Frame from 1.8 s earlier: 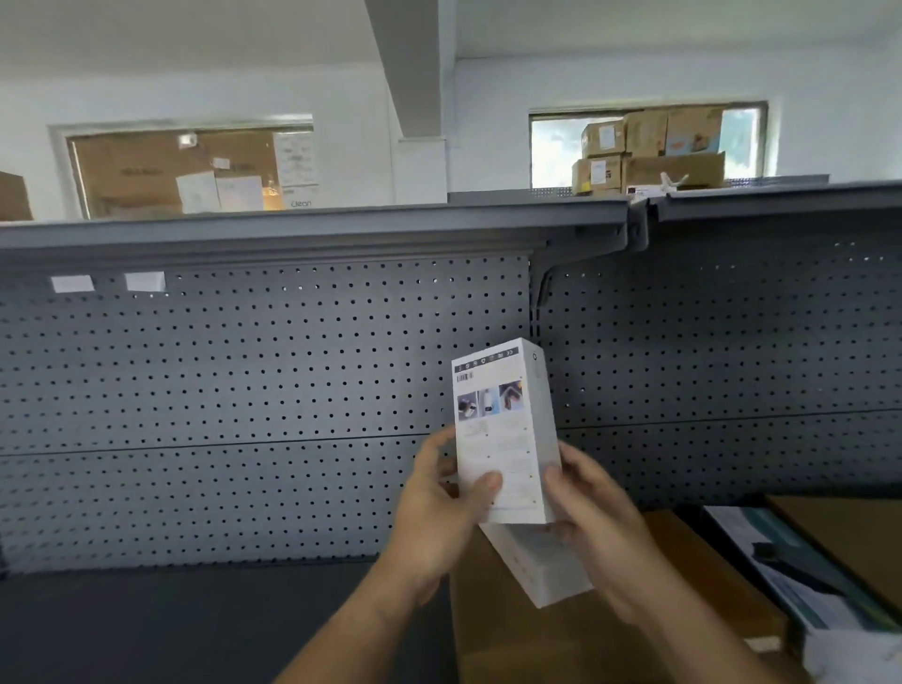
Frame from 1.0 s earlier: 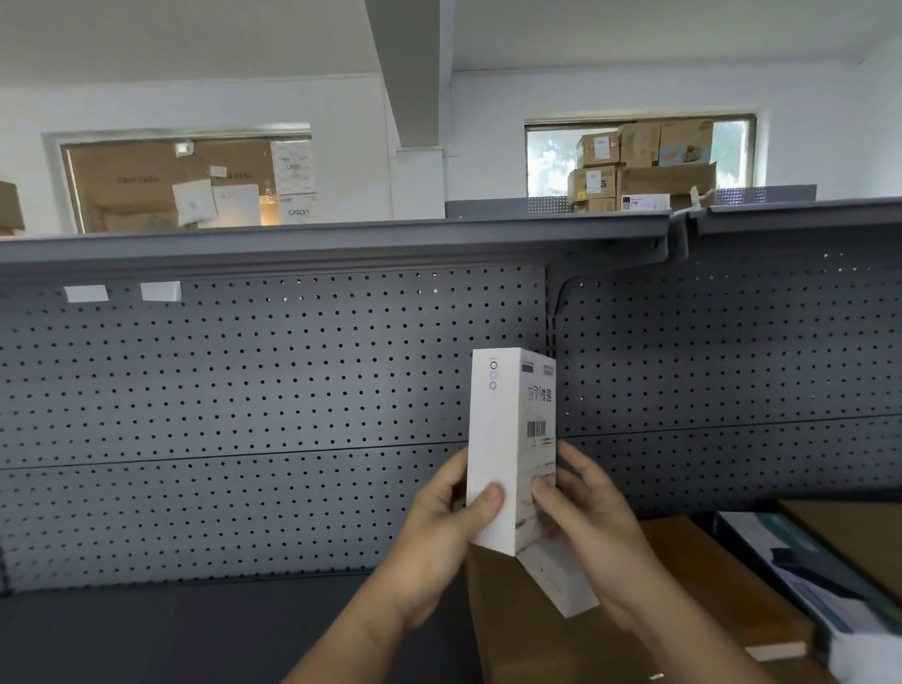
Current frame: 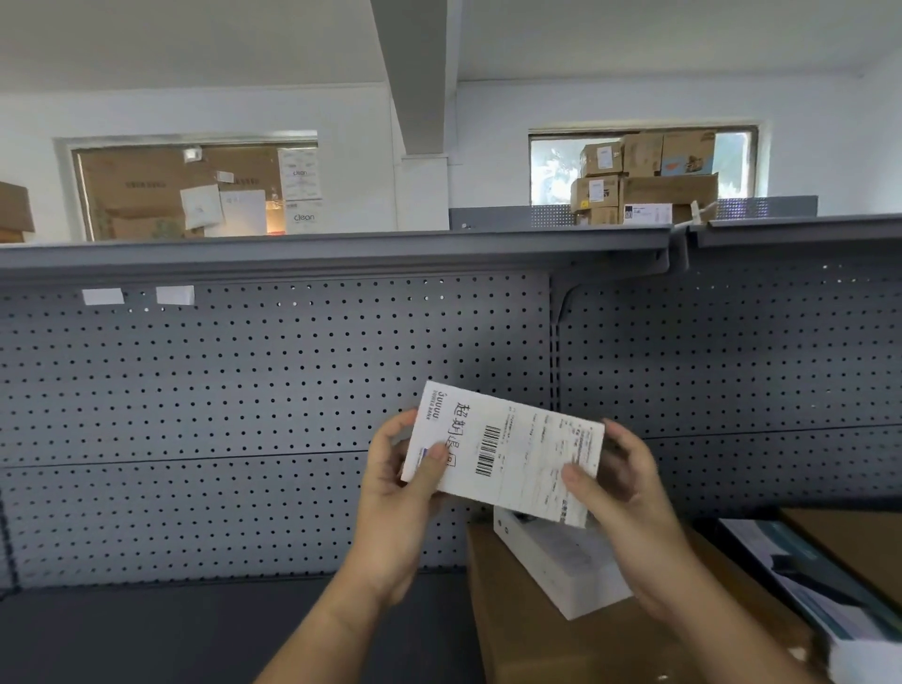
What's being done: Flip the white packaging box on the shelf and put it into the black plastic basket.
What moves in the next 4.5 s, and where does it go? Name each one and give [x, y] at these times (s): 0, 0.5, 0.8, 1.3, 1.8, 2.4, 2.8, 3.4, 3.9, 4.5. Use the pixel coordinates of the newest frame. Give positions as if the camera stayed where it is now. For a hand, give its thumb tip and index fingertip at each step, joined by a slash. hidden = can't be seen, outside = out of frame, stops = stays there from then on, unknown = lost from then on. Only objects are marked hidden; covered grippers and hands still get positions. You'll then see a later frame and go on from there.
white power bank box with blue mark: [503, 453] [523, 485] [512, 441] [524, 453] [523, 453] [437, 483] [103, 634] hidden hidden hidden
left hand: [442, 450]/[432, 420] [480, 474]/[482, 444] [483, 466]/[475, 424] [487, 471]/[485, 436] [487, 471]/[484, 436] [335, 522]/[325, 478] outside unknown
right hand: [567, 474]/[596, 417] [568, 430]/[556, 400] [556, 433]/[576, 385] [546, 463]/[554, 423] [544, 462]/[554, 423] [456, 483]/[449, 454] [167, 598]/[159, 549] unknown

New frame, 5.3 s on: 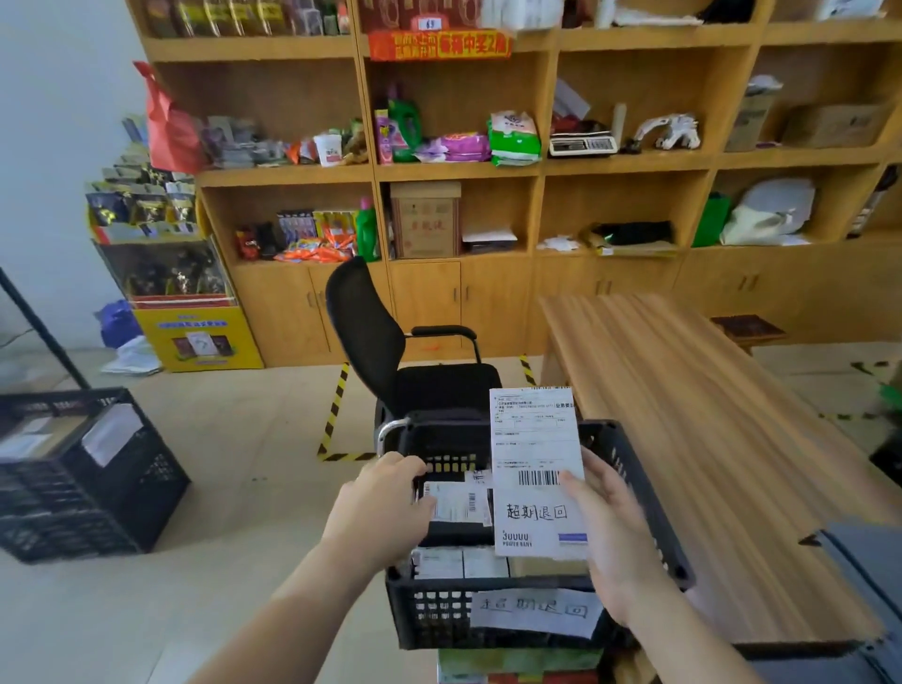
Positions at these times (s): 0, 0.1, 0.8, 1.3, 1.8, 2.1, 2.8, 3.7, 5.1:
white power bank box with blue mark: [537, 472] [522, 459] [458, 457] [445, 468] [438, 475] [437, 473] [435, 460] hidden hidden
left hand: [435, 487]/[428, 462] [433, 485]/[429, 466] [434, 471]/[437, 476] [438, 489]/[434, 477] [435, 508]/[425, 490] [435, 513]/[428, 487] [449, 417]/[447, 408] [633, 359]/[653, 320] unknown
right hand: [563, 477]/[568, 449] [543, 467]/[549, 446] [476, 475]/[485, 467] [461, 480]/[467, 480] [450, 499]/[459, 491] [448, 499]/[460, 479] [469, 417]/[472, 396] [671, 371]/[718, 334] unknown

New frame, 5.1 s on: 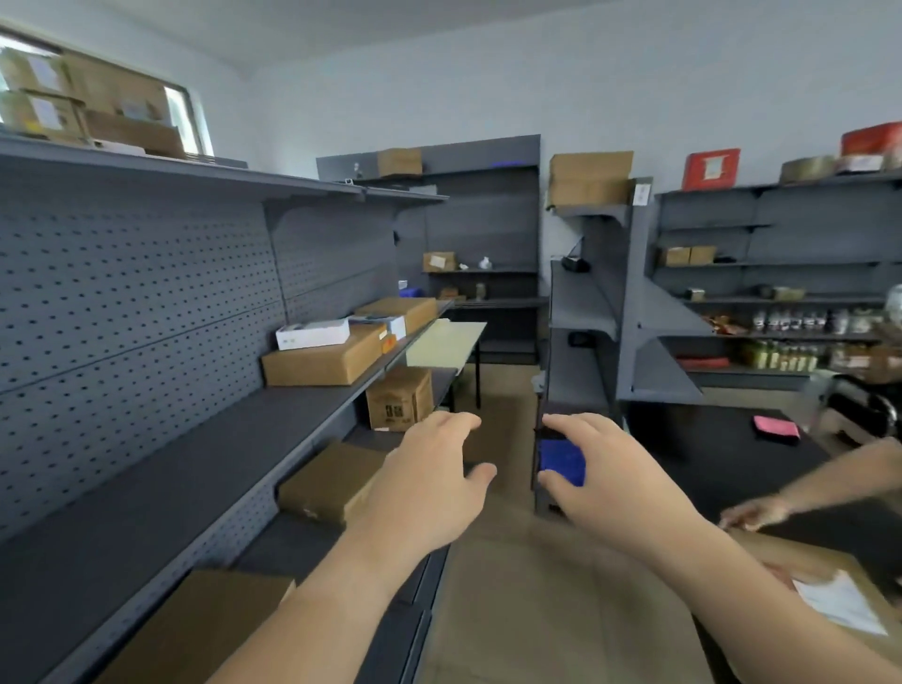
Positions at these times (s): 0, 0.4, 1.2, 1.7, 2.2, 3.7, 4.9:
white box with red-marked label: [313, 334] [313, 334] [313, 334] [313, 334] [313, 334] [321, 316] [325, 313]
left hand: [494, 455]/[483, 405] [492, 363]/[488, 330] [495, 311]/[488, 293] [431, 309]/[422, 299] [356, 321]/[344, 313] [340, 318]/[329, 307] [341, 306]/[327, 296]
right hand: [539, 468]/[542, 406] [518, 362]/[528, 324] [508, 310]/[507, 291] [450, 309]/[447, 294] [358, 318]/[349, 309] [349, 326]/[336, 306] [342, 311]/[334, 302]

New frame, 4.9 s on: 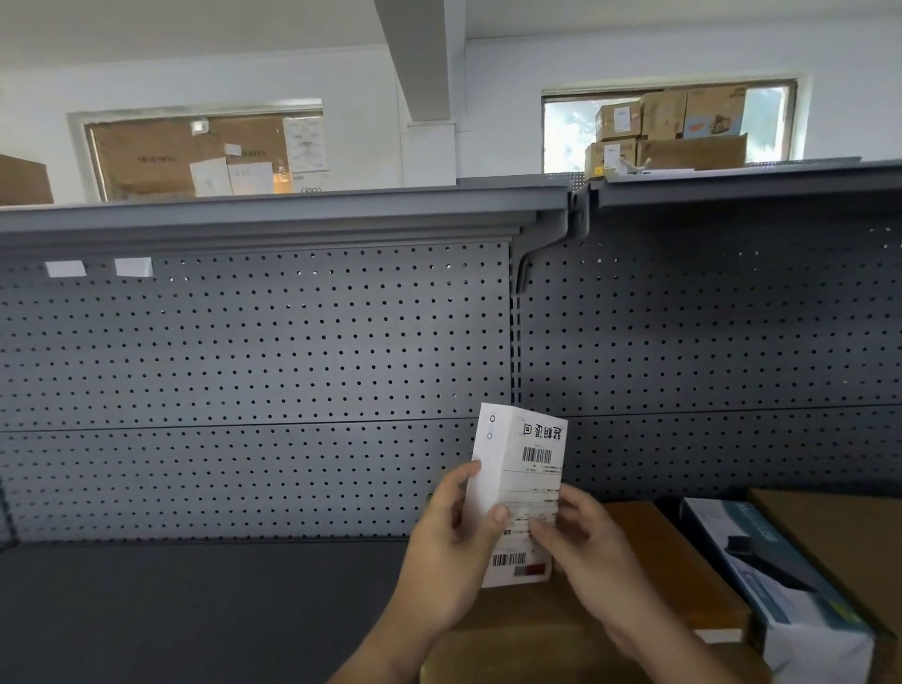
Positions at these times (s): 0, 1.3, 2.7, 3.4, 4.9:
white box with red-marked label: [516, 494] [527, 498] [531, 445] [467, 458] outside
left hand: [499, 512]/[483, 469] [450, 475]/[425, 435] [502, 457]/[489, 427] [385, 509]/[369, 470] unknown
right hand: [530, 519]/[538, 483] [576, 476]/[581, 423] [549, 479]/[569, 425] [495, 487]/[507, 433] outside

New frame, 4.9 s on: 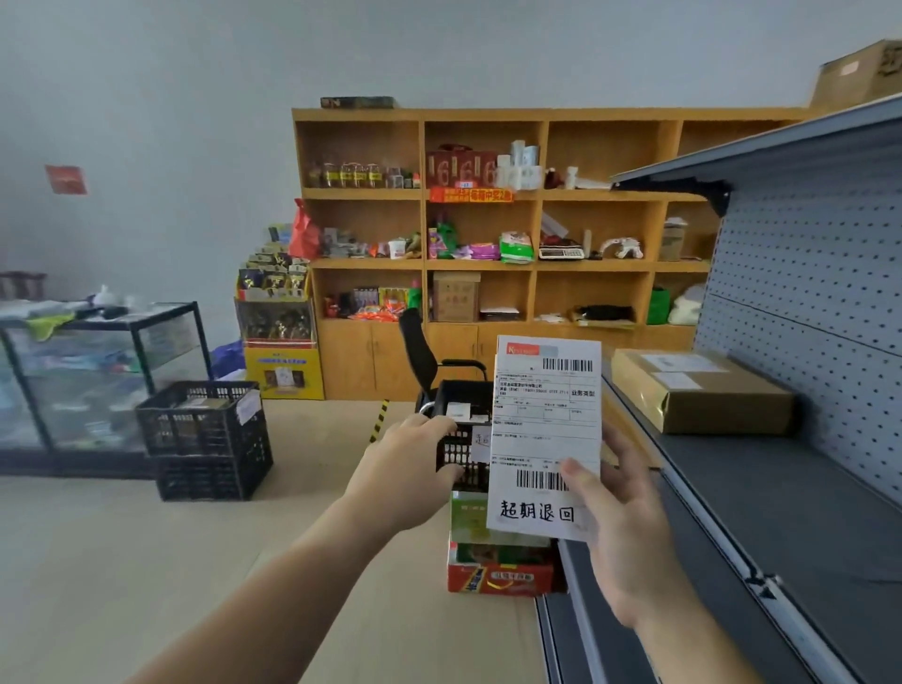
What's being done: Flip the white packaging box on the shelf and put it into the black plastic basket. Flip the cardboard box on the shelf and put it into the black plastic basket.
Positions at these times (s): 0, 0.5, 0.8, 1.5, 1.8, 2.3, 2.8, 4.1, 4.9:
white box with red-marked label: [545, 437] [525, 356] [502, 323] [492, 309] [488, 333] [481, 371] [481, 391] [480, 403] [481, 368]
left hand: [460, 460]/[460, 416] [475, 401]/[472, 387] [472, 362]/[468, 347] [472, 335]/[470, 328] [470, 352]/[471, 353] [474, 381]/[472, 386] [474, 402]/[477, 402] [458, 425]/[463, 412] [477, 345]/[479, 341]
right hand: [569, 467]/[584, 419] [538, 388]/[542, 366] [517, 349]/[525, 333] [501, 331]/[508, 321] [496, 352]/[501, 347] [488, 386]/[493, 384] [486, 405]/[486, 400] [476, 420]/[477, 413] [486, 341]/[488, 335]

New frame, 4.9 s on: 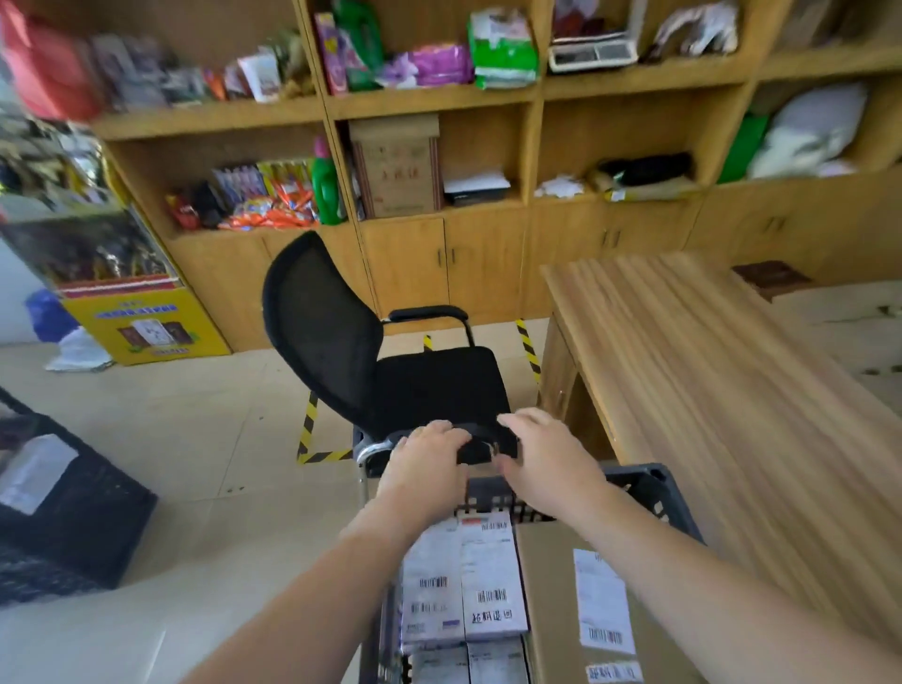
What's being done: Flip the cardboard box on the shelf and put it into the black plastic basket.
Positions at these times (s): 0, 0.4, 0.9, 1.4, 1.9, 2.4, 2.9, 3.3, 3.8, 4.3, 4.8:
left hand: [467, 462]/[470, 430] [648, 347]/[653, 279] unknown
right hand: [496, 454]/[497, 410] [698, 348]/[729, 268] unknown

